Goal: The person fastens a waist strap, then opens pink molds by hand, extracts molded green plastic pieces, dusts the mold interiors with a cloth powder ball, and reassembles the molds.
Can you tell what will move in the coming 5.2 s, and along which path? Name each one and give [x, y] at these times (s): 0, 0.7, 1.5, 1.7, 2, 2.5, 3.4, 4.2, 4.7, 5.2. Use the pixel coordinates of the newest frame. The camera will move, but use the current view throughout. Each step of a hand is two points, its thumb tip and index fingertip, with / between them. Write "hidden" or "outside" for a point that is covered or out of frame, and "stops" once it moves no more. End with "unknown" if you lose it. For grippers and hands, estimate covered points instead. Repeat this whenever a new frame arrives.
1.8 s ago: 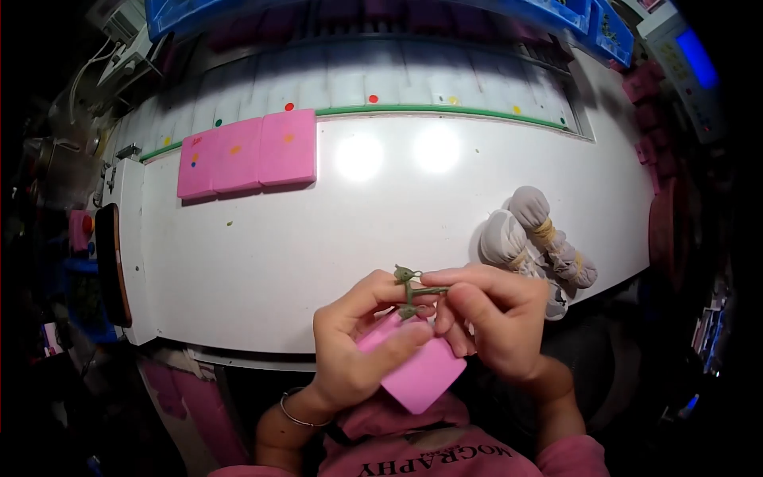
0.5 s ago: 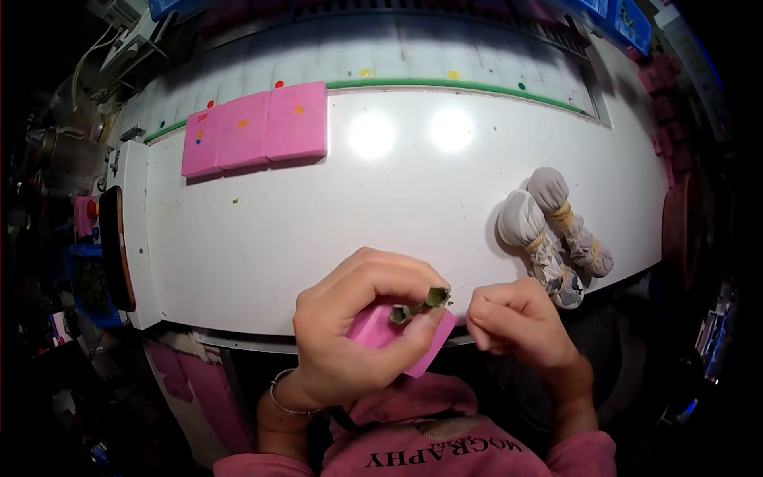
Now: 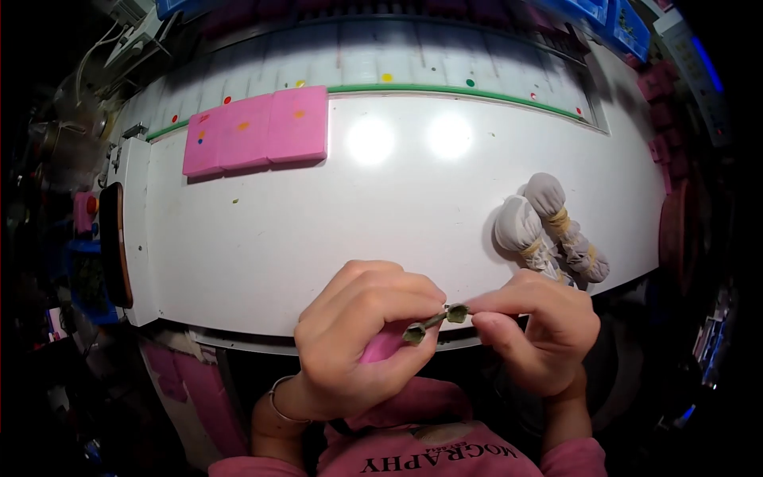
pink mold: [383, 346] [409, 316] [408, 301] [416, 288] [437, 294] [435, 307] [474, 340] [420, 286] [417, 286] [414, 316]
white cloth powder ball: [529, 238] [529, 238] [529, 238] [529, 238] [529, 238] [529, 238] [529, 238] [466, 266] [481, 254] [453, 266]
green molded plastic piece: [435, 322] [433, 281] hidden hidden hidden hidden hidden hidden hidden hidden
left hand: [416, 316]/[427, 303] [439, 293]/[436, 274] [394, 253]/[398, 242] [390, 249]/[401, 244] [413, 252]/[421, 249] [396, 218]/[446, 250] [452, 370]/[486, 242] [406, 258]/[429, 203] [393, 232]/[439, 217] [405, 210]/[461, 231]
right hand: [467, 313]/[477, 310] [467, 294]/[470, 267] unknown

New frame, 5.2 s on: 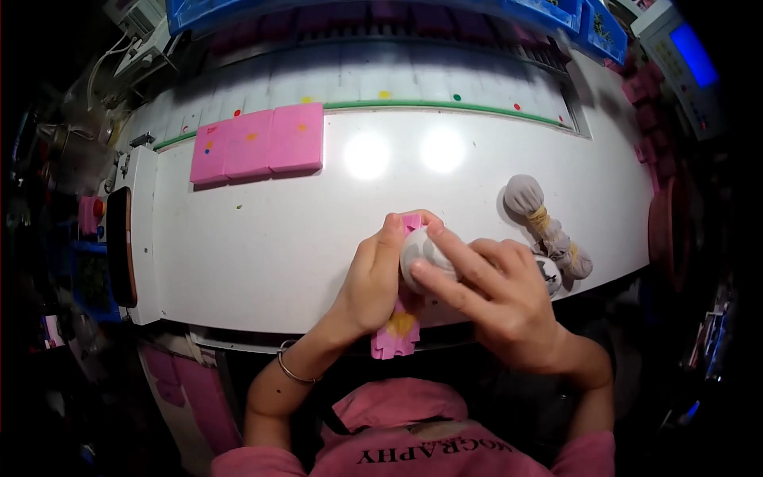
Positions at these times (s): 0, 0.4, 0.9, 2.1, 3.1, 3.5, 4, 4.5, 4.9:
pink mold: [401, 304] [406, 272] [418, 237] [207, 126] hidden hidden hidden hidden hidden
pink mold: [297, 137] [297, 137] [297, 137] [297, 137] [300, 155] [365, 210] [411, 224] [434, 245] [375, 248]
white cloth powder ball: [435, 259] [453, 254] [427, 281] [503, 260] stops
left hand: [390, 209]/[442, 228] [393, 207]/[433, 214] [393, 203]/[418, 189] [220, 137]/[200, 109] [303, 159]/[277, 118] [401, 235]/[379, 188] [383, 221]/[372, 179] [391, 235]/[444, 243] [307, 195]/[398, 199]
right hand: [463, 293]/[426, 262] [472, 294]/[437, 253] [444, 318]/[407, 284] [340, 218]/[331, 151] [315, 190]/[310, 106] [367, 257]/[359, 149] [414, 270]/[437, 162] [421, 274]/[467, 220] [397, 358]/[397, 351]

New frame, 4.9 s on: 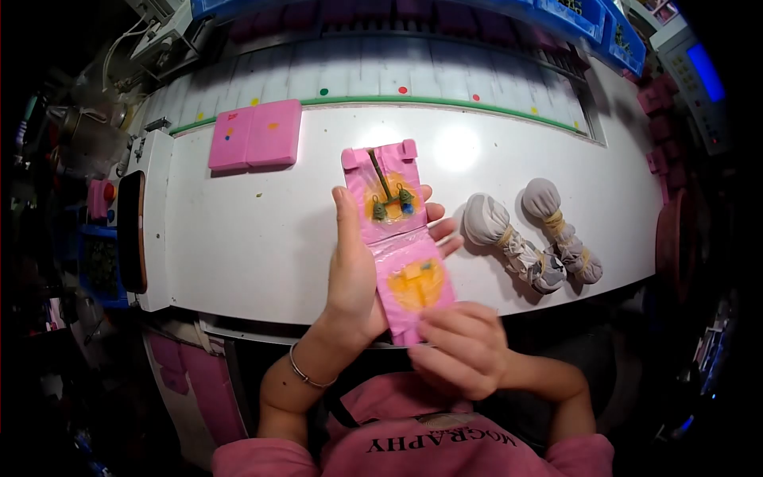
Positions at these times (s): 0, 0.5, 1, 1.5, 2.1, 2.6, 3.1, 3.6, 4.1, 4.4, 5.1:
pink mold: [399, 242] [423, 271] [412, 323] [438, 341] [430, 316] [411, 321] [403, 323] [399, 258] [412, 260] [410, 284] [462, 298]
green molded plastic piece: [390, 198] [431, 255] [482, 249] [455, 279] [426, 270] [451, 289] [456, 296] [463, 319] [454, 310] [477, 87] hidden
left hand: [335, 186]/[424, 195] [394, 210]/[453, 254] [378, 229]/[444, 249] [443, 299]/[456, 277] [439, 282]/[440, 266] [452, 292]/[448, 277] [453, 301]/[449, 284] [438, 310]/[454, 284] [435, 301]/[450, 282] [428, 248]/[426, 234] [437, 342]/[458, 195]
right hand: [417, 353]/[419, 345] [448, 253]/[454, 241] [506, 231]/[491, 235] [482, 267]/[466, 258] [460, 288]/[463, 262] [460, 297]/[458, 284] [475, 301]/[470, 334] [454, 335]/[480, 338] [486, 318]/[497, 281] [498, 98]/[502, 88] [463, 174]/[418, 241]

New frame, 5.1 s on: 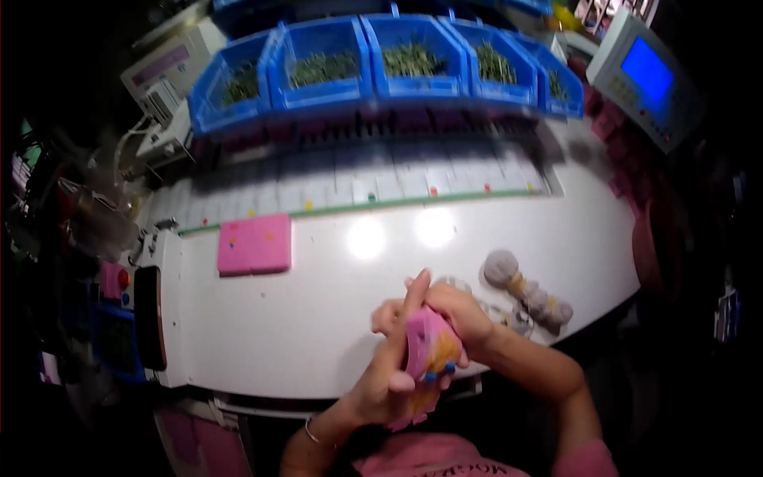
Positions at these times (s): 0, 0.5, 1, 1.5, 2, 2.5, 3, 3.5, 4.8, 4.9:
pink mold: [429, 360] [409, 340] [399, 337] [401, 342] [403, 348] [401, 333] [421, 318] [491, 299] [304, 288] [252, 271]
white cloth powder ball: [498, 315] [459, 307] [429, 323] [440, 310] [433, 317] [444, 335] [434, 344] [475, 319] stops
left hand: [391, 385]/[416, 284] [360, 302]/[399, 290] [374, 296]/[399, 282] [374, 292]/[414, 288] [385, 285]/[415, 279] [396, 291]/[417, 279] [392, 291]/[418, 291] [441, 325]/[440, 277] [345, 322]/[299, 266] [311, 298]/[274, 253]
right hand: [417, 269]/[390, 323] [491, 337]/[468, 293] [449, 344]/[425, 317] [459, 339]/[434, 312] [464, 339]/[432, 317] [469, 365]/[433, 332] [464, 369]/[424, 341] [464, 329]/[463, 300] [664, 122]/[663, 108] [662, 126]/[666, 100]

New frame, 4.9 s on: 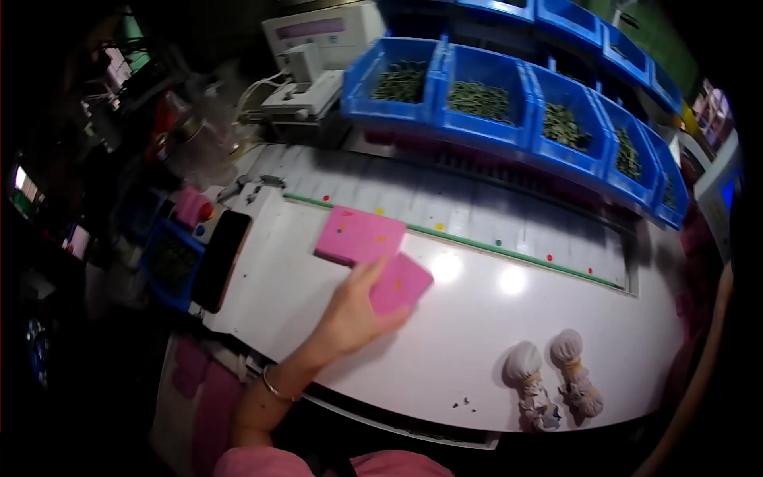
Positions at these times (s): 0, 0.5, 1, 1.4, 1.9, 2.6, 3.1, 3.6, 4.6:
pink mold: [398, 284] [296, 141] [309, 150] hidden hidden hidden hidden hidden hidden
pink mold: [378, 238] [378, 238] [401, 255] [458, 357] [456, 357] [466, 397] [442, 419] [452, 408] [430, 408]
green molded plastic piece: hidden hidden hidden hidden [457, 338] [474, 381] [505, 381] [470, 380] [470, 391]
left hand: [403, 312]/[383, 257] [304, 151]/[287, 137] [415, 283]/[415, 243] [471, 335]/[470, 306] [421, 316]/[472, 337] [456, 346]/[493, 381] [453, 355]/[485, 383] [470, 392]/[475, 381] [454, 392]/[464, 381]

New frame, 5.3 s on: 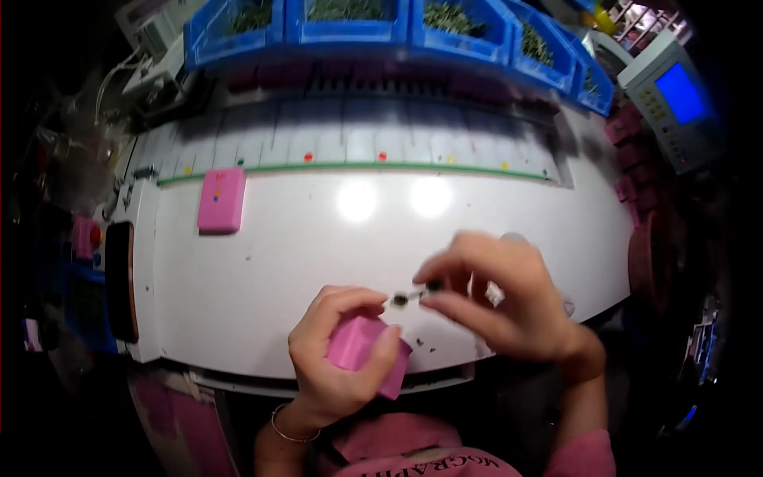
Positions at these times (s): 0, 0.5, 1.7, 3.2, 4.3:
pink mold: [368, 354] [362, 314] [426, 330] [426, 308] [433, 298]
white cloth powder ball: [492, 293] hidden [463, 306] [460, 330] [505, 311]
left hand: [388, 328]/[378, 298] [321, 258]/[356, 260] [410, 285]/[420, 246] [422, 282]/[416, 259] [391, 306]/[415, 277]
right hand: [432, 302]/[434, 282] [402, 326]/[391, 290] [487, 330]/[467, 292] [480, 351]/[461, 316] [436, 313]/[446, 285]

